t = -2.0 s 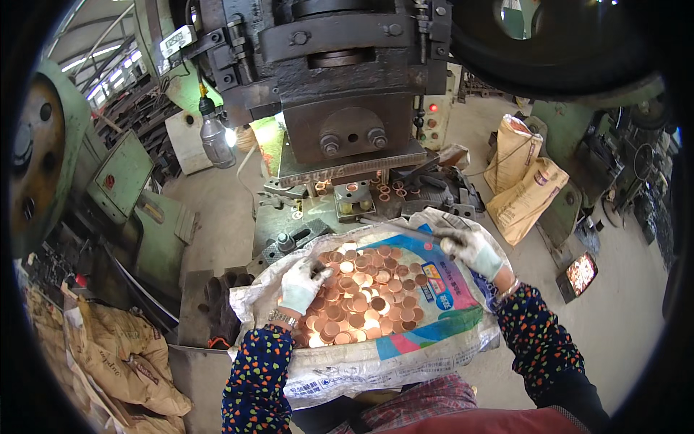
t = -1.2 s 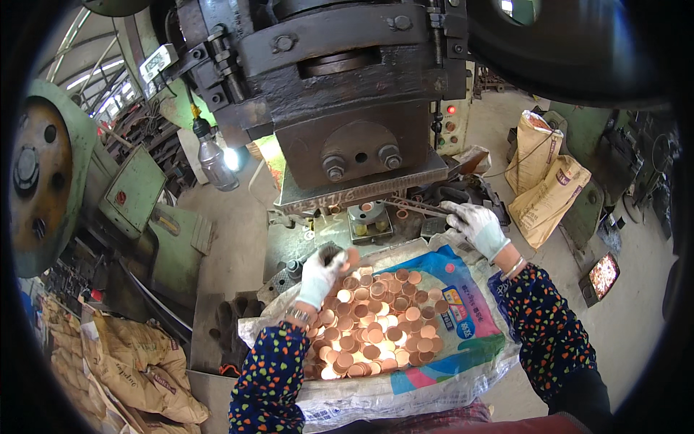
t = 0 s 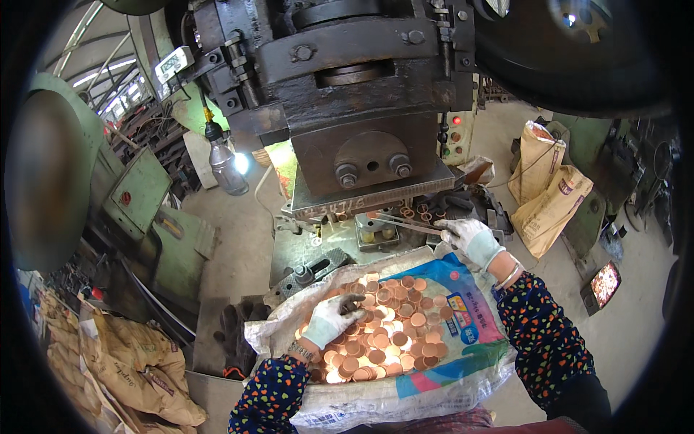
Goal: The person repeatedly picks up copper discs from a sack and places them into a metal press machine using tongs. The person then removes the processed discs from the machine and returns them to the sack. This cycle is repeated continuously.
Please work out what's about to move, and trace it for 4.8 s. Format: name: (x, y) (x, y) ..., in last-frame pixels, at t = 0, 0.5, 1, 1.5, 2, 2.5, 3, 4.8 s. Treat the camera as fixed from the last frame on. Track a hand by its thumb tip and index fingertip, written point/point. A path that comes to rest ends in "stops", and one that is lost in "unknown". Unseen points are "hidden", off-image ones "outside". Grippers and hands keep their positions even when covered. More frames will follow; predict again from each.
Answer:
long metal tongs: (414, 225) (420, 260) (415, 221) (408, 297) (407, 324) (417, 319) (427, 301) (433, 288)
left hand: (365, 312)/(361, 297) (355, 303)/(354, 291) (356, 304)/(353, 292) (356, 301)/(353, 291) (364, 303)/(360, 290) (363, 290)/(357, 279) (361, 297)/(356, 287) (363, 329)/(361, 307)
right hand: (442, 234)/(439, 225) (438, 270)/(432, 255) (442, 230)/(438, 220) (443, 312)/(435, 298) (446, 339)/(440, 324) (449, 332)/(441, 320) (446, 313)/(441, 300) (451, 303)/(443, 289)

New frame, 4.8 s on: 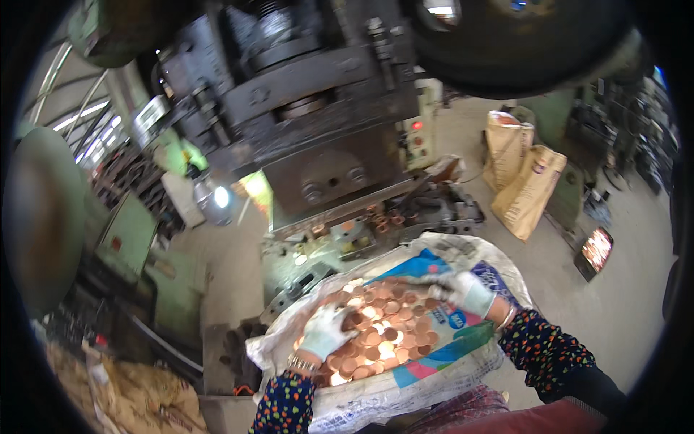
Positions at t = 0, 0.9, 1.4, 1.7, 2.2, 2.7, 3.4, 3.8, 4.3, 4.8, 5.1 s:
long metal tongs: (412, 281) (397, 299) (415, 296) (427, 257) (390, 211) (396, 222) (388, 235) (407, 314) (410, 312) (423, 303) (410, 272)
copper disc: hidden hidden hidden hidden (339, 252) (347, 226) stops
left hand: (357, 331)/(351, 310) (340, 301)/(343, 295) (347, 306)/(344, 301) (347, 303)/(344, 297) (334, 252)/(332, 248) (345, 224)/(333, 231) (349, 254)/(346, 248) (353, 330)/(343, 312) (361, 332)/(355, 314) (358, 322)/(351, 312) (345, 320)/(342, 311)
right hand: (431, 292)/(422, 280) (426, 308)/(419, 299) (439, 306)/(429, 292) (452, 267)/(445, 254) (411, 214)/(405, 203) (424, 226)/(419, 214) (417, 241)/(412, 230) (440, 319)/(436, 309) (445, 318)/(442, 306) (446, 316)/(441, 301) (447, 287)/(441, 273)

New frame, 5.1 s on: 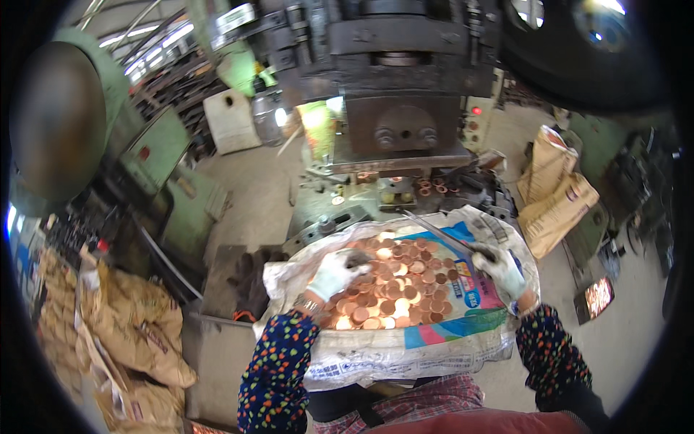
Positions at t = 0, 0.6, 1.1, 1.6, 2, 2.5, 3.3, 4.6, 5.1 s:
long metal tongs: (445, 237) (435, 181) (438, 192) (433, 191) (427, 201) (405, 277) (411, 276) (445, 180) (433, 187)
copper disc: hidden (365, 216) (394, 182) (397, 182) (396, 178) (396, 178) hidden hidden hidden
left hand: (369, 267)/(367, 258) (368, 215)/(365, 210) (395, 180)/(381, 183) (390, 192)/(386, 188) (369, 280)/(368, 260) (372, 280)/(364, 261) (369, 271)/(363, 261) (380, 186)/(371, 184) (390, 180)/(381, 181)
right hand: (476, 260)/(471, 248) (452, 189)/(450, 178) (465, 205)/(462, 195) (456, 203)/(454, 195) (451, 213)/(450, 204) (439, 292)/(433, 280) (444, 292)/(437, 282) (460, 191)/(457, 179) (457, 196)/(454, 189)

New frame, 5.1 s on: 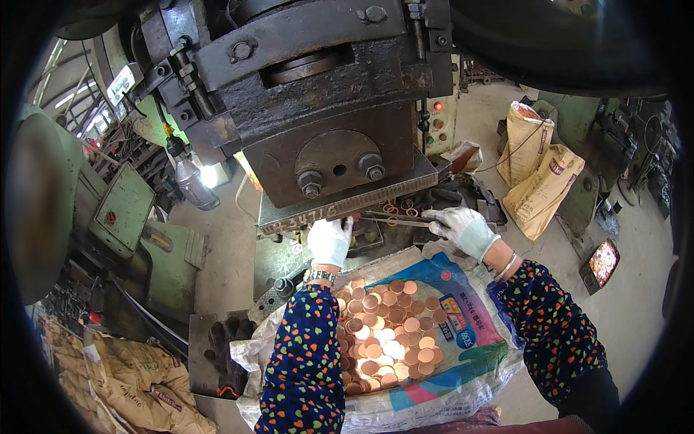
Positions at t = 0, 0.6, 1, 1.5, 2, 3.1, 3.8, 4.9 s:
long metal tongs: (401, 219) (397, 285) (392, 328) (401, 324) (399, 327) (386, 228) (377, 237) (366, 249)
copper disc: (355, 216) hidden hidden hidden hidden (329, 247) hidden hidden
copper disc: hidden hidden hidden hidden hidden (311, 286) (326, 251) (321, 249)
left hand: (350, 217)/(340, 220) (341, 312)/(338, 292) (359, 334)/(357, 315) (348, 341)/(347, 325) (325, 355)/(325, 341) (308, 284)/(303, 277) (323, 250)/(311, 248) (331, 372)/(327, 351)
right hand: (432, 225)/(427, 215) (435, 304)/(421, 288) (416, 336)/(407, 324) (417, 333)/(409, 323) (417, 335)/(410, 324) (402, 236)/(398, 222) (401, 241)/(399, 229) (400, 258)/(398, 245)

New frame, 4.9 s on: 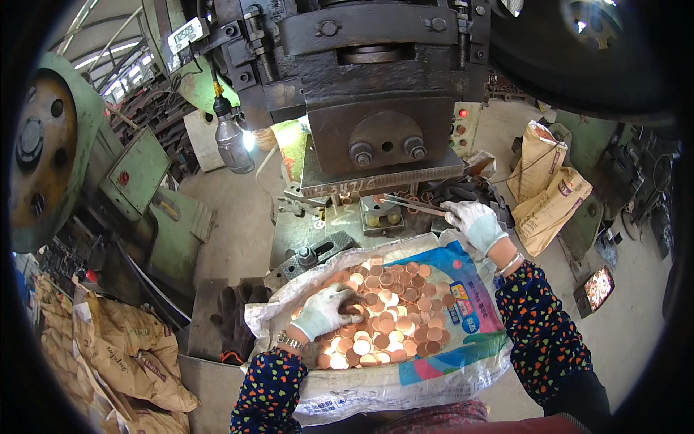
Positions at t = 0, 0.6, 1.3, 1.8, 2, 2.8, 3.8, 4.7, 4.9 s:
long metal tongs: (418, 205) (427, 306) (422, 292) (438, 218) (422, 200) (425, 205) (429, 300) (435, 298) (439, 296)
copper disc: hidden hidden hidden (348, 269) (355, 234) (375, 199) (370, 204) stops
left hand: (359, 318)/(359, 298) (350, 307)/(345, 294) (342, 284)/(339, 278) (338, 267)/(335, 262) (345, 235)/(341, 230) (375, 199)/(363, 200) (355, 350)/(359, 328) (369, 327)/(361, 316) (367, 336)/(362, 319)
right hand: (446, 217)/(444, 208) (456, 318)/(450, 308) (459, 315)/(451, 301) (469, 235)/(465, 222) (449, 209)/(444, 198) (455, 215)/(450, 205) (462, 314)/(459, 302) (465, 307)/(462, 297) (469, 302)/(465, 292)

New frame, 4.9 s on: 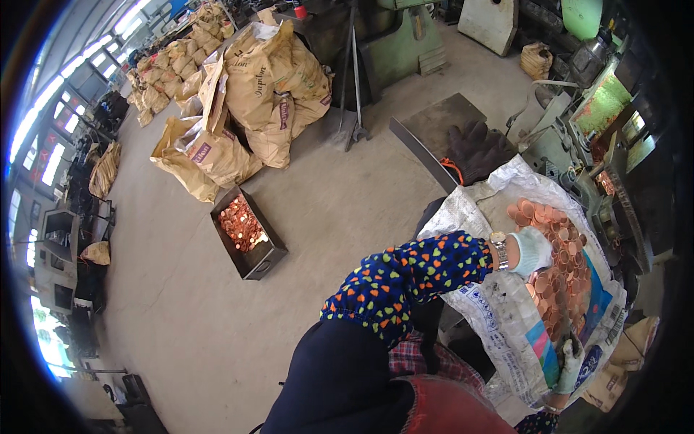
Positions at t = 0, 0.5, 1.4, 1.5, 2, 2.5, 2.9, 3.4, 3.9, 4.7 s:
long metal tongs: (564, 315) (606, 284) (624, 256) (623, 257) (619, 248) (601, 321) (592, 319) (593, 319) (591, 319) (626, 240)
left hand: (526, 278)/(537, 265) (523, 286)/(530, 268) (601, 198)/(596, 189) (603, 199)/(596, 189) (607, 209)/(607, 202) (579, 269)/(581, 263) (562, 316)/(575, 302) (556, 312)/(564, 300) (559, 314)/(567, 303) (589, 211)/(588, 206)
right hand: (570, 342)/(570, 333) (607, 319)/(613, 308) (624, 288)/(628, 278) (623, 289)/(626, 281) (620, 280)/(622, 271) (584, 352)/(590, 340) (572, 355)/(580, 341) (575, 351)/(582, 337) (574, 353)/(579, 340) (627, 269)/(632, 258)

